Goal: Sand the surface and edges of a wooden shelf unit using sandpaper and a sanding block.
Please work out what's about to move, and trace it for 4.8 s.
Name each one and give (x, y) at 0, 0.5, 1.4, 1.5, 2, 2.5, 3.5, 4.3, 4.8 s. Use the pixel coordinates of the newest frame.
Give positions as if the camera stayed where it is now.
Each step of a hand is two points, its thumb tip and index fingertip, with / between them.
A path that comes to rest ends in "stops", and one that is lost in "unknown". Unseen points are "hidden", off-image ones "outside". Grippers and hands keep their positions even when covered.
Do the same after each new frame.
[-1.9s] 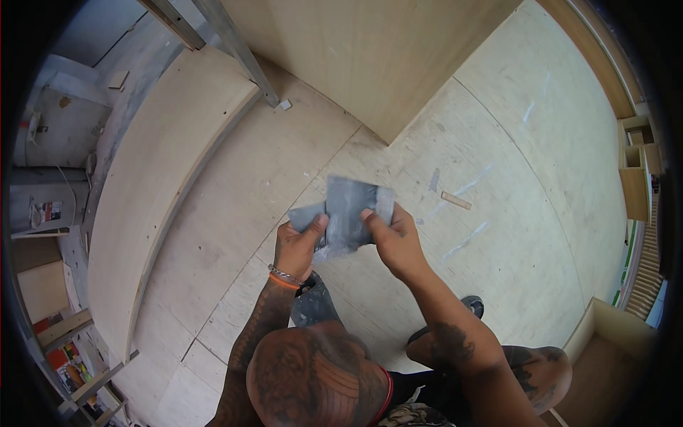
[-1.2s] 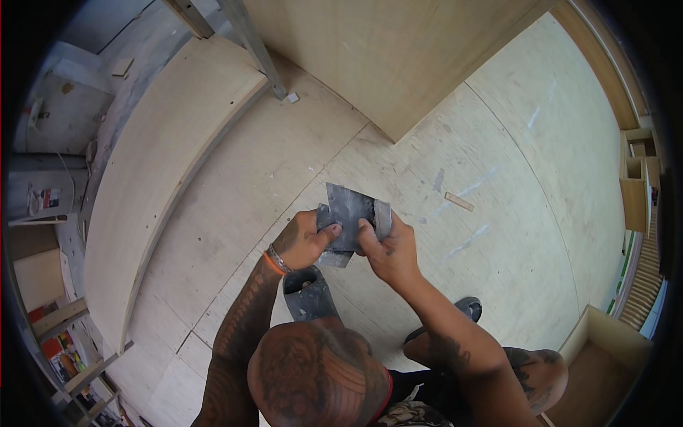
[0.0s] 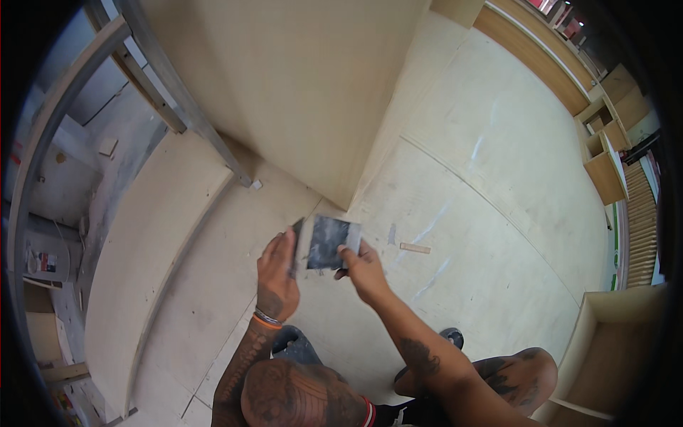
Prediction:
metal putty scraper: (296, 240) (297, 265) (279, 254) (252, 246) (278, 232) (285, 216) (557, 253) hidden hidden
metal putty scraper: (332, 242) (314, 251) (297, 279) (284, 292) (334, 255) (303, 226) hidden hidden hidden
left hand: (297, 268)/(291, 237) (296, 268)/(284, 245) (271, 255)/(275, 250) (246, 248)/(261, 247) (284, 254)/(283, 236) (277, 233)/(294, 210) (565, 316)/(545, 301) unknown
right hand: (342, 246)/(336, 244) (316, 260)/(314, 259) (296, 283)/(294, 264) (297, 283)/(294, 271) (325, 249)/(327, 270) (319, 228)/(323, 215) unknown

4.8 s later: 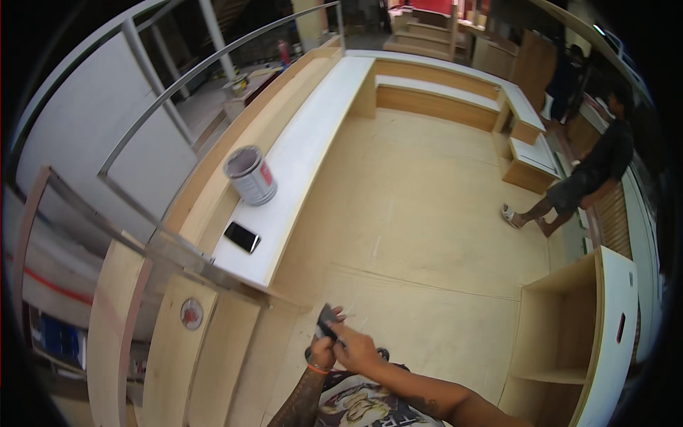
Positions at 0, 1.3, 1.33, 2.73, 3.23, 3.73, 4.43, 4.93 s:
metal putty scraper: (326, 319) (379, 321) (377, 322) (354, 325) (302, 304) (253, 259) (261, 247) (251, 259)
metal putty scraper: (331, 334) (395, 340) (400, 334) (405, 306) (379, 280) (313, 276) (239, 143) (240, 182)
left hand: (329, 340)/(327, 310) (375, 341)/(381, 315) (375, 343)/(380, 316) (341, 304)/(347, 307) (293, 301)/(296, 300) (251, 263)/(256, 261) (255, 246)/(257, 250) (241, 262)/(245, 264)
right hand: (339, 339)/(333, 321) (395, 332)/(392, 346) (398, 330)/(395, 343) (405, 322)/(397, 308) (384, 279)/(380, 277) (320, 262)/(315, 266) (243, 141)/(242, 142) (248, 177)/(248, 181)

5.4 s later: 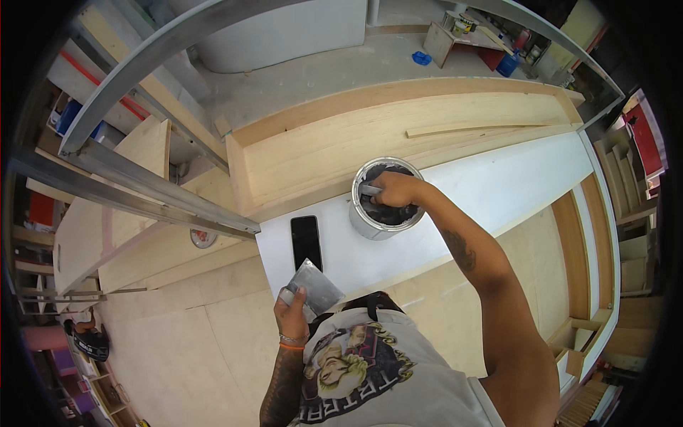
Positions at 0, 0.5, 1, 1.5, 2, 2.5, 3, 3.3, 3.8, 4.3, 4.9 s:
metal putty scraper: (313, 288) (332, 224) (390, 212) (277, 287) (182, 331) (171, 338) (176, 353) (176, 338) (177, 309) (204, 308) (186, 368)
metal putty scraper: (370, 191) (411, 178) (426, 211) (376, 285) (213, 297) (223, 243) (217, 227) (196, 244) (175, 307) (187, 312) (237, 372)
left hand: (301, 288)/(301, 285) (322, 222)/(321, 213) (374, 190)/(393, 192) (259, 273)/(273, 259) (171, 328)/(176, 317) (160, 339)/(164, 331) (167, 355)/(171, 347) (167, 339)/(170, 331) (167, 300)/(173, 294) (192, 300)/(202, 293) (193, 374)/(186, 376)
right hand: (377, 203)/(377, 201) (420, 179)/(415, 171) (435, 241)/(425, 225) (393, 306)/(366, 293) (230, 309)/(214, 295) (230, 252)/(224, 239) (221, 236)/(216, 226) (205, 256)/(192, 241) (192, 324)/(170, 313) (205, 336)/(184, 325) (236, 365)/(227, 354)

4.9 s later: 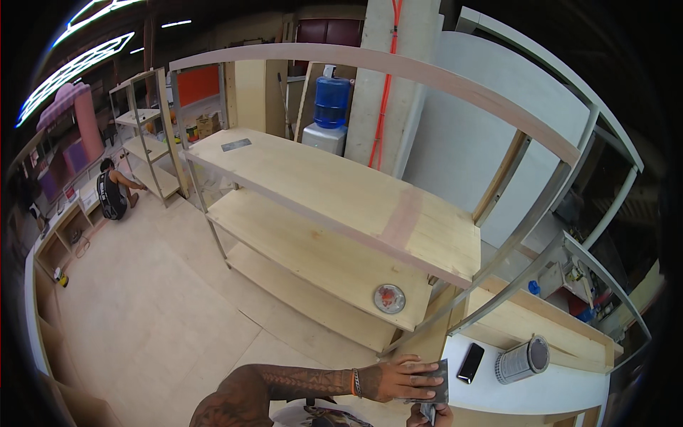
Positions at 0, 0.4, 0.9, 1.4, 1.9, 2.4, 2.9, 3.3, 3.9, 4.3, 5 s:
metal putty scraper: (432, 382) (379, 391) (338, 352) (293, 305) (277, 280) (273, 289) (263, 267) (264, 280) (271, 284) (274, 284) (264, 286)
metal putty scraper: (428, 410) (418, 415) (374, 379) (300, 298) (302, 329) (272, 284) (281, 269) (271, 277) (278, 318) (269, 286) (285, 289)
left hand: (410, 392)/(432, 388) (377, 381)/(385, 382) (338, 343)/(350, 342) (286, 290)/(297, 296) (260, 284)/(269, 274) (270, 272)/(285, 281) (263, 254)/(274, 256) (260, 271)/(272, 273) (251, 292)/(258, 283) (271, 273)/(285, 280) (265, 273)/(277, 276)
right hand: (441, 403)/(435, 392) outside/(426, 416) (372, 398)/(364, 380) (293, 329)/(281, 303) (313, 325)/(310, 309) (273, 317)/(262, 290) (278, 299)/(269, 274) (259, 308)/(251, 278) (293, 318)/(288, 304) (270, 320)/(260, 290) (274, 319)/(263, 293)

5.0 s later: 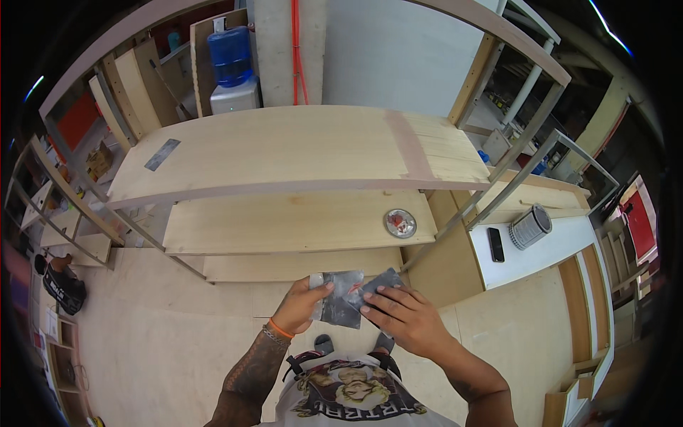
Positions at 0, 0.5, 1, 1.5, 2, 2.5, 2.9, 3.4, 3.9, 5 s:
metal putty scraper: (338, 298) (332, 291) (365, 301) (325, 290) (347, 300) (333, 276) (340, 274) (366, 272) (289, 258) (312, 265)
metal putty scraper: (381, 288) (375, 301) (425, 299) (379, 315) (386, 287) (392, 314) (371, 312) (412, 295) (352, 276) (376, 291)
left hand: (331, 284)/(340, 278) (324, 281)/(341, 277) (347, 313)/(360, 300) (317, 279)/(334, 271) (338, 284)/(349, 281) (312, 267)/(325, 259) (321, 269)/(327, 261) (341, 265)/(354, 257) (274, 265)/(275, 252) (306, 277)/(313, 262)
right hand: (390, 323)/(366, 310) (395, 322)/(379, 302) (433, 308)/(421, 283) (394, 329)/(377, 313) (397, 325)/(374, 309) (389, 323)/(386, 303) (382, 315)/(378, 308) (410, 279)/(390, 277) (368, 274)/(372, 262) (384, 296)/(378, 281)

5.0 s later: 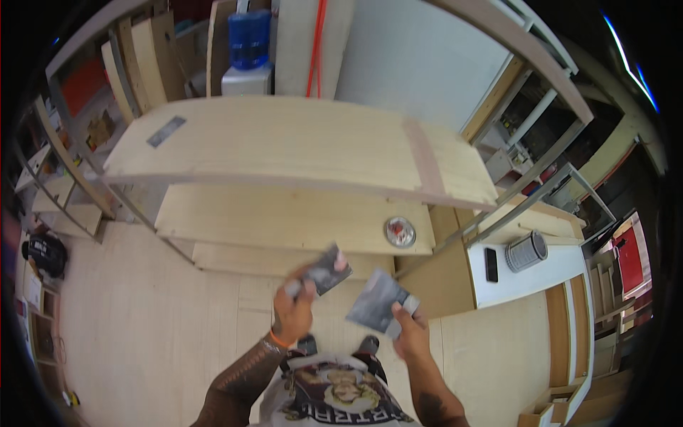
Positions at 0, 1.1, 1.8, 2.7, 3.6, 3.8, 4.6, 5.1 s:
metal putty scraper: (322, 273) (334, 272) (256, 208) (242, 241) (214, 209) (195, 186) (205, 215) (193, 197)
metal putty scraper: (382, 304) (368, 261) (326, 253) (289, 254) (241, 220) (253, 238) (204, 208) (217, 194)
left hand: (314, 286)/(323, 270) (328, 258)/(333, 253) (250, 216)/(259, 200) (233, 228)/(249, 225) (205, 192)/(216, 192) (182, 180)/(196, 177) (201, 196)/(217, 199) (189, 178)/(207, 175)
right hand: (389, 309)/(384, 294) (387, 286)/(363, 279) (325, 268)/(320, 246) (311, 278)/(286, 258) (247, 246)/(228, 223) (253, 252)/(255, 233) (202, 238)/(188, 217) (223, 223)/(204, 201)

